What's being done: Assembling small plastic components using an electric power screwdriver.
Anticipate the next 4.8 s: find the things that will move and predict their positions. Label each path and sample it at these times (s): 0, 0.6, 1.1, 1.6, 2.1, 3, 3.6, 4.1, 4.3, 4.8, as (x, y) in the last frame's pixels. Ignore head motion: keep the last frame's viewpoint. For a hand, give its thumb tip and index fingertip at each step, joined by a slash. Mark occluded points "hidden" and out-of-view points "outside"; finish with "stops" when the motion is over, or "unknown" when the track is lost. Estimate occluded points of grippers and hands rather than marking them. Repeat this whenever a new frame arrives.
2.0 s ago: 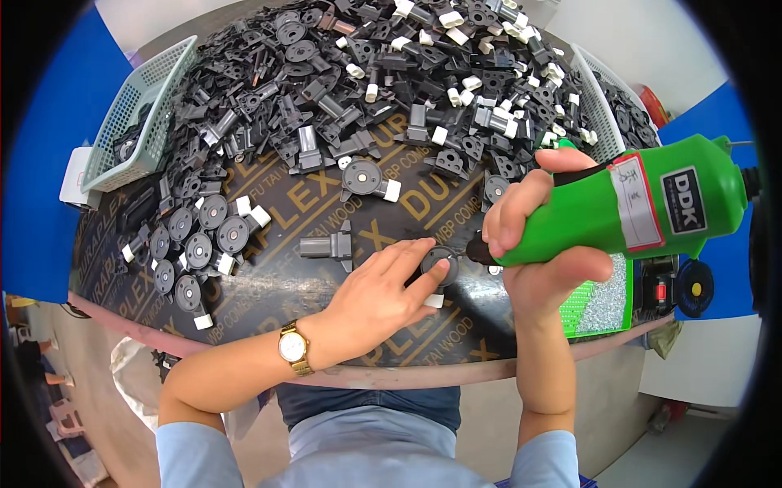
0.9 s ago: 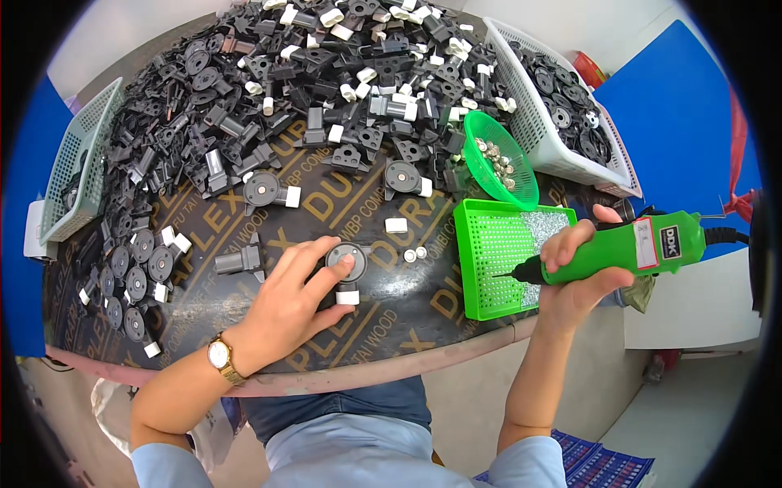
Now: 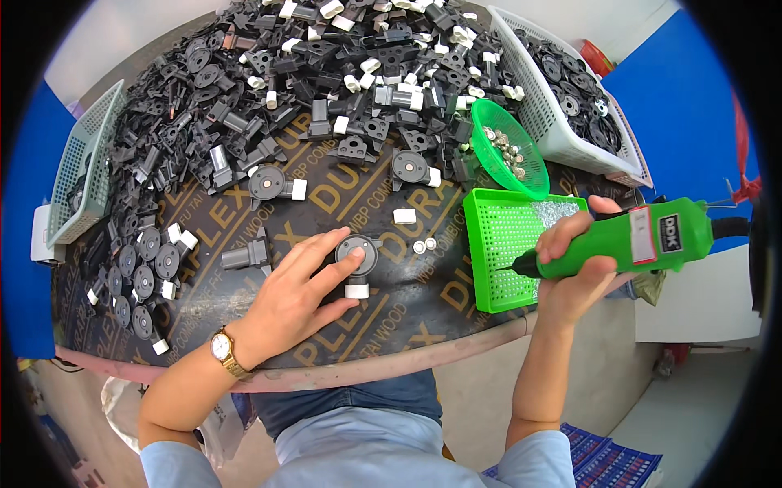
green electric screwdriver: (617, 242) (510, 205) (457, 137) (638, 219) (620, 220) (641, 241) (618, 255) (616, 251) (612, 252) (535, 242)
black round pulley assembly with white tip: (356, 256) (381, 280) (380, 278) (365, 280) (352, 281) (353, 283) (351, 285) (350, 285) (351, 280) (355, 279)
left hand: (345, 303)/(360, 255) (364, 324)/(385, 280) (362, 322)/(386, 281) (354, 322)/(367, 284) (357, 309)/(351, 287) (356, 309)/(350, 289) (353, 309)/(349, 289) (354, 311)/(348, 288) (354, 309)/(348, 285) (362, 308)/(352, 284)
right hand: (614, 270)/(592, 193) (514, 314)/(423, 130) (330, 221)/(378, 152) (660, 269)/(590, 150) (624, 252)/(588, 171) (646, 274)/(610, 178) (617, 299)/(586, 205) (610, 294)/(582, 204) (606, 286)/(584, 204) (559, 358)/(457, 149)

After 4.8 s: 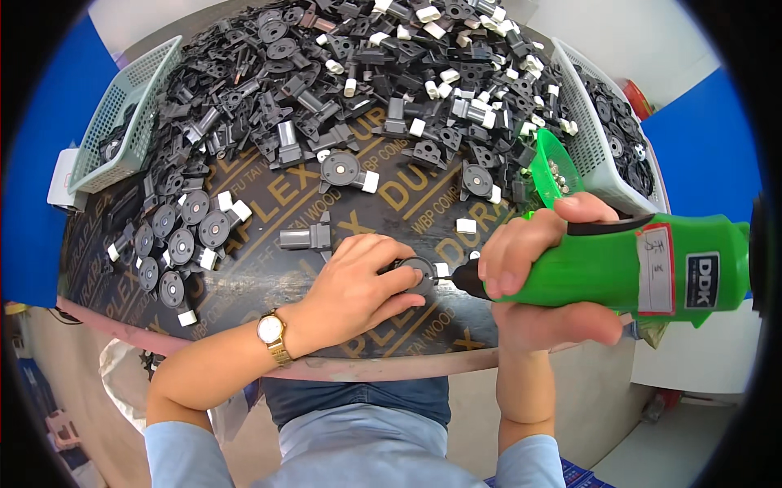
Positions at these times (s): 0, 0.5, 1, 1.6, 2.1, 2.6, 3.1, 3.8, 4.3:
green electric screwdriver: (617, 265) (563, 207) (651, 258) (650, 290) (651, 286) (644, 280) (664, 310) (584, 191) (549, 145)
black round pulley assembly with white tip: (414, 277) (415, 275) (397, 301) hidden hidden hidden hidden hidden hidden
black round pulley assembly with white tip: (341, 170) (341, 170) (341, 170) (341, 170) (341, 170) (341, 170) (356, 181) (429, 258) (429, 256)
left hand: (415, 306)/(411, 281) (414, 301)/(418, 265) (394, 326)/(402, 281) (167, 403)/(158, 390) (184, 389)/(172, 389) (296, 272)/(299, 209) (362, 226)/(360, 181) (408, 281)/(434, 257) (409, 285)/(430, 260)
right hand: (625, 353)/(561, 180) (472, 289)/(469, 178) (652, 308)/(598, 177) (653, 331)/(628, 244) (650, 328)/(626, 240) (645, 322)/(621, 239) (676, 345)/(660, 254) (609, 261)/(521, 129) (488, 184)/(482, 125)

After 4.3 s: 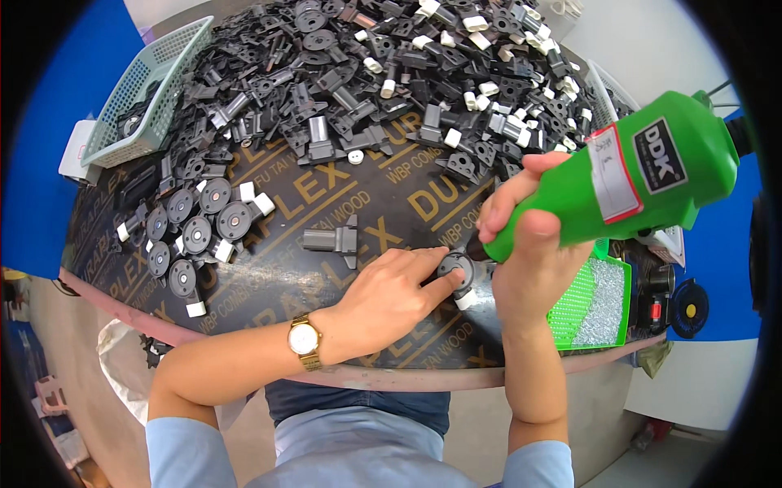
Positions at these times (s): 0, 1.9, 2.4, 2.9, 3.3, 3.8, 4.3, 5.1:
green electric screwdriver: (599, 185) (663, 328) (662, 332) (659, 341) (653, 274) (607, 240) (634, 282) (645, 335)
black round pulley assembly with white tip: (455, 272) (438, 290) (440, 291) (442, 288) (449, 287) (450, 289) (449, 286) (456, 284)
left hand: (430, 298)/(455, 275) (426, 315)/(430, 301) (428, 315)/(433, 300) (429, 314)/(433, 297) (440, 313)/(445, 297) (442, 313)/(448, 295) (446, 315)/(451, 291) (441, 290)/(454, 283)
right hand: (545, 221)/(531, 152) (669, 352)/(650, 289) (662, 353)/(649, 292) (640, 342)/(647, 296) (655, 317)/(618, 194) (549, 291)/(554, 184) (648, 328)/(603, 195) (675, 396)/(676, 255)

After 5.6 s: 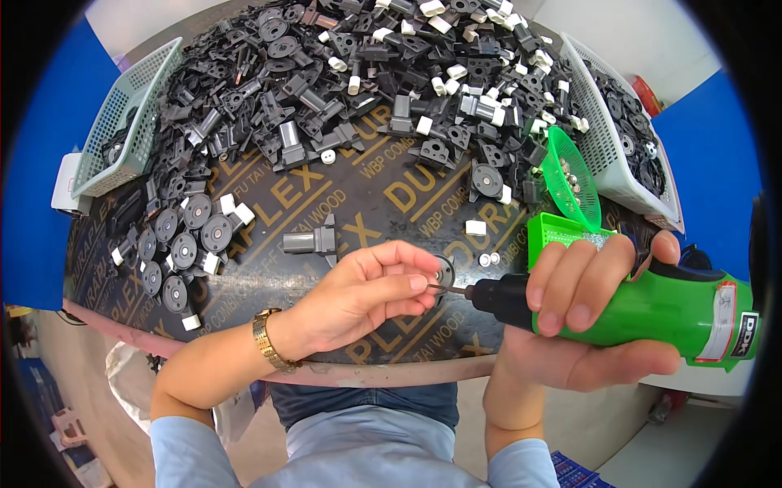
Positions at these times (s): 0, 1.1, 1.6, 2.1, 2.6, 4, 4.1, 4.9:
green electric screwdriver: (641, 311) (598, 198) (641, 223) (664, 308) (660, 306) (581, 213) (581, 214) (664, 304)
black round pulley assembly with white tip: (437, 272) (438, 271) (436, 275) (424, 274) (424, 283) (430, 287) (431, 287) (166, 428)
left hand: (420, 278)/(435, 266) (435, 296)/(442, 245) (431, 299)/(435, 252) (399, 290)/(436, 271) (419, 314)/(439, 244) (429, 312)/(431, 268) (429, 313)/(431, 269) (177, 441)/(163, 426)
right hand: (676, 384)/(663, 221) (533, 226)/(531, 156) (583, 241)/(580, 164) (657, 332)/(648, 258) (648, 329)/(647, 257) (478, 252)/(507, 178) (471, 249)/(507, 178) (668, 333)/(656, 253)

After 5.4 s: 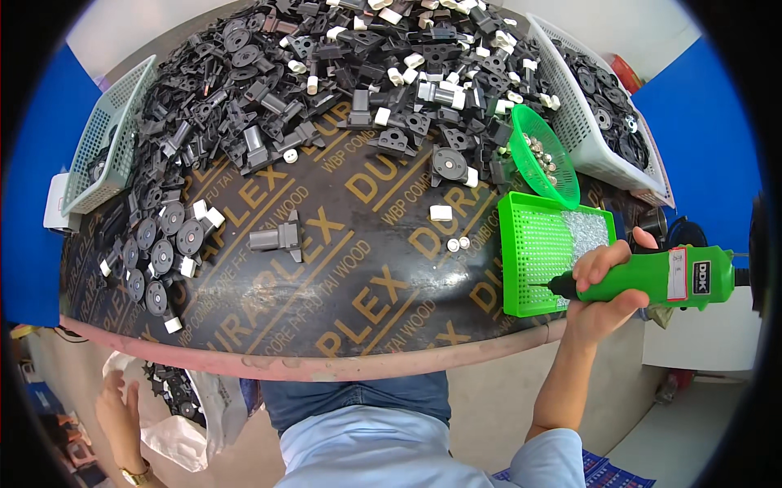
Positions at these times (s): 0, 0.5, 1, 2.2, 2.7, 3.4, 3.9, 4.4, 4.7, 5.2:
green electric screwdriver: (650, 276) (648, 269) (658, 299) (550, 233) (542, 234) (517, 180) (667, 250) (651, 270) (650, 271) (676, 274)
black round pulley assembly with white tip: (189, 237) (189, 237) (216, 286) (383, 274) (386, 273) (387, 273) (385, 281) (377, 272) (377, 273) (380, 264)
left hand: (134, 391)/(120, 378) (193, 313)/(176, 281) (226, 324)/(216, 289) (381, 310)/(391, 272) (383, 307)/(393, 272) (386, 311)/(396, 276) (364, 303)/(389, 281) (369, 315)/(375, 281) (372, 322)/(375, 282) (369, 314)/(388, 272)
right hand: (648, 307)/(633, 223) (642, 287)/(632, 224) (687, 332)/(671, 241) (573, 347)/(503, 142) (529, 345)/(477, 147) (386, 230)/(438, 158) (672, 282)/(644, 200) (644, 299)/(628, 220) (639, 302)/(628, 220) (684, 307)/(657, 208)

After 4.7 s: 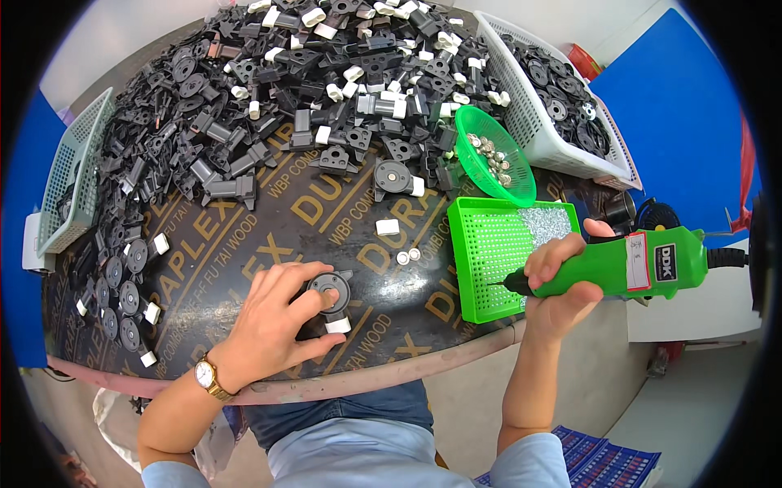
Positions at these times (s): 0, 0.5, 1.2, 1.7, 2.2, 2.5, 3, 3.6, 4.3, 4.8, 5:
green electric screwdriver: (613, 266) (641, 268) (426, 200) (427, 141) (619, 257) (614, 259) (607, 243) (425, 180) (331, 104) (623, 231) (612, 226)
black round pulley assembly with white tip: (329, 293) (333, 284) (339, 284) (343, 282) (324, 265) (318, 265) (323, 266) (337, 270) (320, 282) (143, 441) (124, 451)
left hand: (332, 341)/(329, 302) (329, 333)/(340, 291) (332, 330)/(341, 287) (337, 327)/(345, 287) (323, 315)/(324, 271) (320, 314)/(320, 271) (320, 318)/(326, 274) (329, 320)/(340, 276) (333, 319)/(338, 287) (152, 456)/(142, 433) (135, 456)/(124, 444)
right hand: (601, 302)/(586, 213) (651, 305)/(616, 199) (338, 303)/(361, 138) (277, 229)/(343, 141) (624, 289)/(595, 202) (612, 295)/(587, 207) (589, 272)/(576, 201) (318, 293)/(353, 119) (225, 222)/(272, 143) (634, 270)/(594, 178) (617, 255)/(579, 174)

